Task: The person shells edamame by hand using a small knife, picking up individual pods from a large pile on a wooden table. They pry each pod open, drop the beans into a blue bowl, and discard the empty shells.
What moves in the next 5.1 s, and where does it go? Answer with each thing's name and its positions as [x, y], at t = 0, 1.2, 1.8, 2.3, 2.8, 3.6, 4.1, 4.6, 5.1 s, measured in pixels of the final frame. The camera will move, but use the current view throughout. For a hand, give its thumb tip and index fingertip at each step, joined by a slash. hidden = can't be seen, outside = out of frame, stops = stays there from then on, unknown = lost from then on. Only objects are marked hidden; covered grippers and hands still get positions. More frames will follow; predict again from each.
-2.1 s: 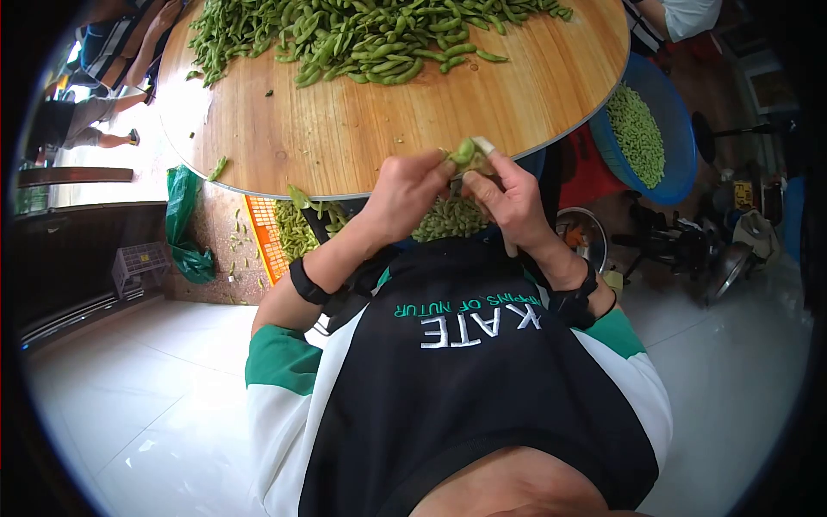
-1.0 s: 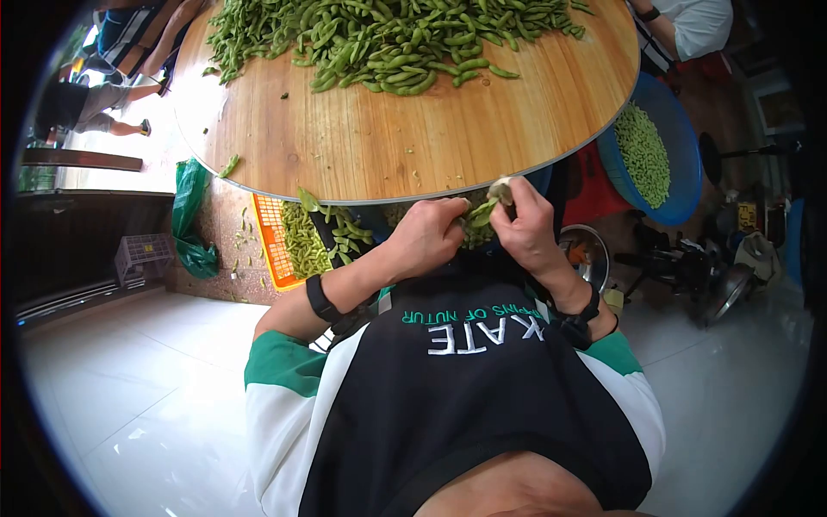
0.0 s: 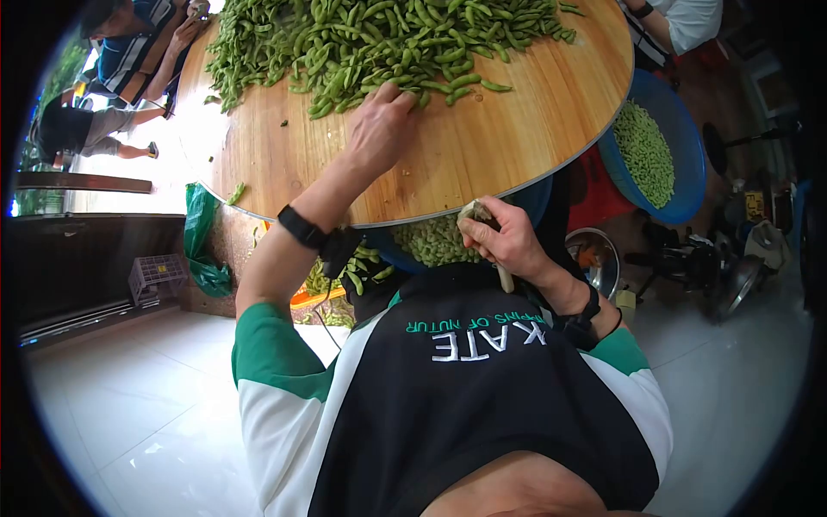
green edamame pod: hidden [450, 185] [454, 184] [459, 185] [464, 224] [435, 234] hidden hidden hidden
green edamame pod: hidden [397, 124] [397, 124] [397, 124] [397, 124] [397, 124] [399, 116] [454, 178] [449, 191]
left hand: [413, 112]/[413, 102] [438, 190]/[437, 190] [442, 198]/[442, 189] [442, 194]/[451, 200] [450, 231]/[444, 229] [415, 239]/[426, 230] [392, 130]/[389, 119] [445, 187]/[446, 183] [438, 194]/[441, 190]
right hand: [465, 224]/[465, 228] [473, 202]/[447, 189] [478, 195]/[447, 183] [464, 212]/[460, 186] [479, 221]/[482, 202] [481, 237]/[474, 227] [464, 237]/[450, 230] [472, 198]/[449, 187] [467, 211]/[447, 198]

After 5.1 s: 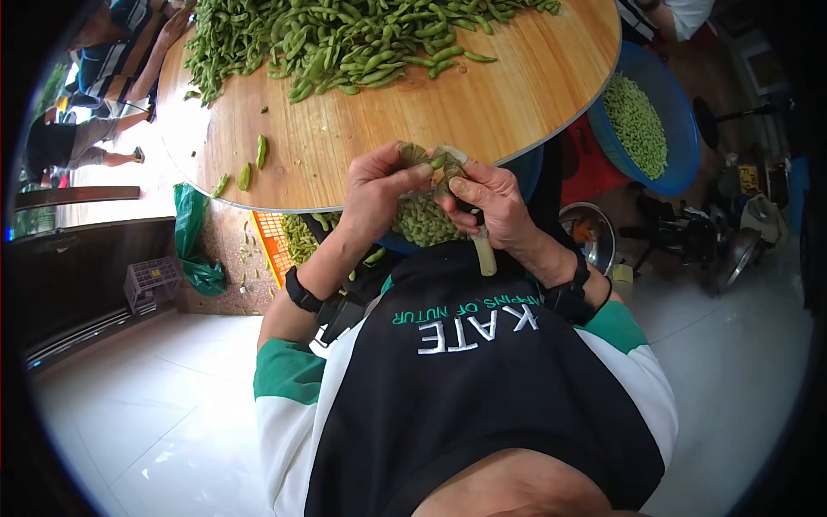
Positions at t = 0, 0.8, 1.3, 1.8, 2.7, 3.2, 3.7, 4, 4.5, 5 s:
small knife with black and cream handle: [481, 235] [473, 244] [485, 241] [492, 239] hidden hidden [489, 226] [473, 211] [481, 226] [480, 234]
green edamame pod: [435, 163] [440, 180] [424, 173] [445, 171] [442, 181] [330, 222] hidden hidden hidden hidden
green edamame pod: hidden hidden hidden hidden hidden hidden hidden [406, 108] [432, 144] [434, 153]
left hand: [424, 167]/[427, 163] [430, 195]/[433, 175] [424, 185]/[427, 175] [440, 178]/[443, 166] [432, 180]/[436, 185] [334, 233]/[329, 226] [362, 75]/[369, 62] [403, 122]/[402, 126] [428, 162]/[424, 161] [420, 161]/[424, 158]
right hand: [456, 182]/[434, 171] [458, 190]/[436, 186] [455, 191]/[430, 167] [466, 194]/[439, 164] [451, 197]/[442, 164] [450, 212]/[444, 189] [465, 182]/[446, 163] [455, 147]/[433, 126] [455, 165]/[425, 151] [460, 163]/[436, 166]

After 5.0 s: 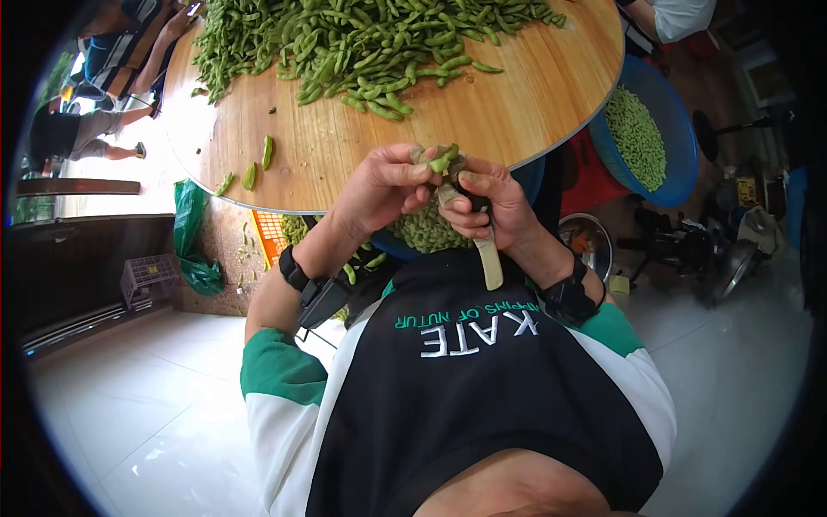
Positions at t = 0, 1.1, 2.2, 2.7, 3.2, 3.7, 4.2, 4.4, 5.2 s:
small knife with black and cream handle: [485, 240] [488, 229] [489, 238] [487, 230] [501, 237] [490, 229] [472, 220] [478, 228] [487, 236]
green edamame pod: [442, 160] [445, 158] [437, 171] [450, 175] [382, 233] hidden hidden hidden hidden
green edamame pod: hidden hidden hidden hidden hidden hidden [431, 140] [435, 148] [444, 157]
left hand: [428, 167]/[432, 164] [435, 164]/[433, 144] [434, 181]/[431, 178] [441, 176]/[442, 181] [350, 222]/[344, 219] [400, 94]/[386, 87] [414, 151]/[417, 138] [420, 157]/[424, 153] [429, 161]/[431, 158]
right hand: [467, 171]/[444, 173] [466, 177]/[451, 147] [461, 192]/[438, 163] [457, 194]/[448, 157] [454, 199]/[448, 191] [468, 181]/[452, 168] [448, 162]/[426, 143] [458, 171]/[429, 148] [466, 177]/[439, 167]

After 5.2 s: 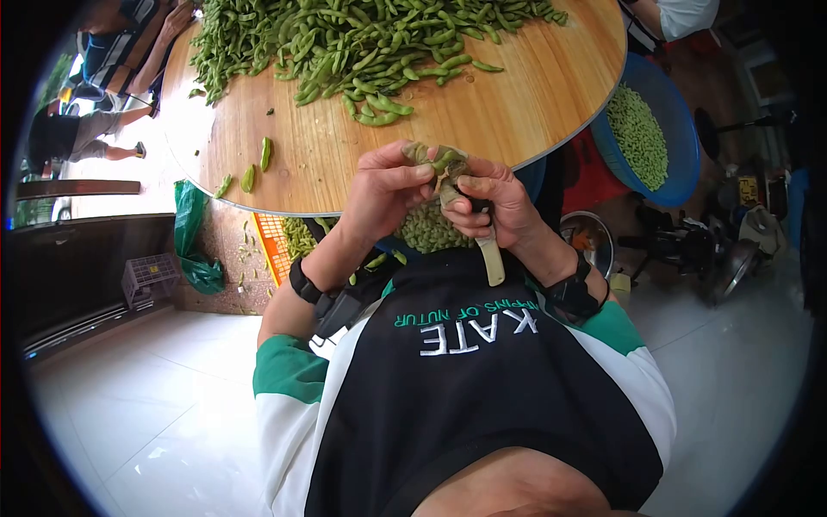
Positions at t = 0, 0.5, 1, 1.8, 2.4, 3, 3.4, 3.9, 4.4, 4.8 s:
small knife with black and cream handle: [487, 240] [483, 237] [483, 241] [478, 239] hidden hidden [486, 219] [487, 230] [477, 231] [481, 234]
green edamame pod: [443, 160] [438, 160] [447, 167] [442, 153] [442, 183] hidden hidden hidden hidden hidden
green edamame pod: hidden hidden hidden hidden hidden hidden [406, 110] [441, 147] [441, 152] [440, 154]
left hand: [428, 165]/[430, 161] [425, 162]/[423, 161] [428, 174]/[431, 166] [427, 159]/[430, 164] [432, 195]/[426, 199] [365, 139]/[385, 121] [397, 119]/[400, 104] [430, 154]/[432, 146] [423, 152]/[427, 155] [424, 154]/[431, 146]
right hand: [466, 181]/[438, 170] [460, 183]/[433, 157] [463, 183]/[437, 164] [462, 171]/[438, 155] [459, 181]/[455, 165] [451, 212]/[452, 200] [470, 161]/[449, 142] [464, 173]/[440, 147] stops

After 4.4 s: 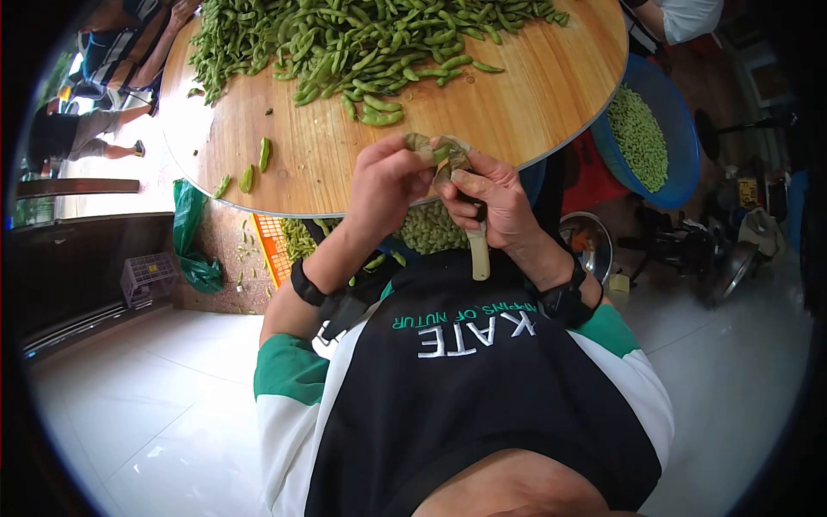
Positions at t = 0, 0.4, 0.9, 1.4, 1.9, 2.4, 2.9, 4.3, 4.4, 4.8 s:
small knife with black and cream handle: [477, 234] [481, 237] [454, 245] [442, 249] [457, 244] [472, 239] [485, 233] stops
green edamame pod: [441, 154] [440, 156] [397, 173] [352, 191] [340, 187] [426, 170] [442, 167] hidden hidden hidden
green edamame pod: [382, 119] [382, 119] [382, 119] [382, 119] [382, 119] [382, 119] [382, 119] [404, 131] [422, 141] [435, 149]
left hand: [423, 154]/[427, 157] [424, 156]/[431, 148] [371, 173]/[375, 164] [358, 199]/[355, 171] [333, 200]/[331, 183] [418, 182]/[417, 172] [428, 168]/[432, 163] [400, 148]/[394, 132] [420, 163]/[413, 150] [429, 171]/[421, 159]
right hand: [461, 170]/[439, 148] [467, 170]/[442, 152] [432, 182]/[402, 157] [410, 216]/[381, 188] [396, 230]/[372, 193] [442, 193]/[420, 186] [463, 186]/[440, 169] [464, 172]/[444, 156] [459, 166]/[438, 148] [457, 172]/[429, 156]

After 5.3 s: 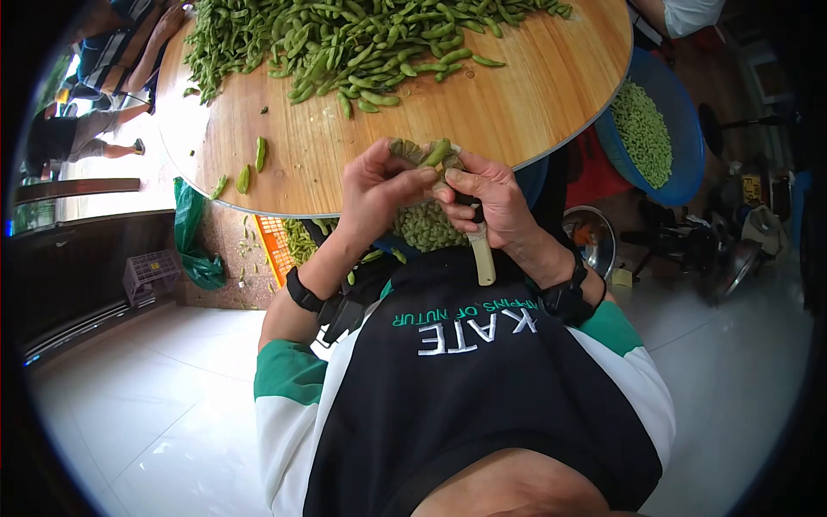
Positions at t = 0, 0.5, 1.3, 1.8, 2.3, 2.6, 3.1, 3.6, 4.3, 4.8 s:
small knife with black and cream handle: [478, 237] [479, 239] [493, 238] [485, 239] [477, 239] [492, 247] [491, 253] [484, 243] [486, 235] [478, 231]
green edamame pod: [437, 153] [445, 151] [452, 166] [457, 189] [436, 183] [415, 171] [436, 176] [434, 186] [447, 197] [441, 189]
left hand: [428, 172]/[418, 161] [427, 169]/[421, 158] [439, 196]/[431, 189] [442, 215]/[433, 210] [424, 188]/[430, 176] [409, 179]/[416, 170] [434, 192]/[428, 191] [425, 193]/[429, 186] [431, 196]/[440, 194] [432, 196]/[430, 186]
right hand: [455, 170]/[434, 162] [460, 167]/[438, 153] [455, 182]/[460, 150] [461, 188]/[462, 167] [448, 193]/[445, 196] [457, 196]/[447, 168] [458, 192]/[428, 173] [449, 202]/[427, 179] [460, 189]/[441, 186] [449, 190]/[440, 180]

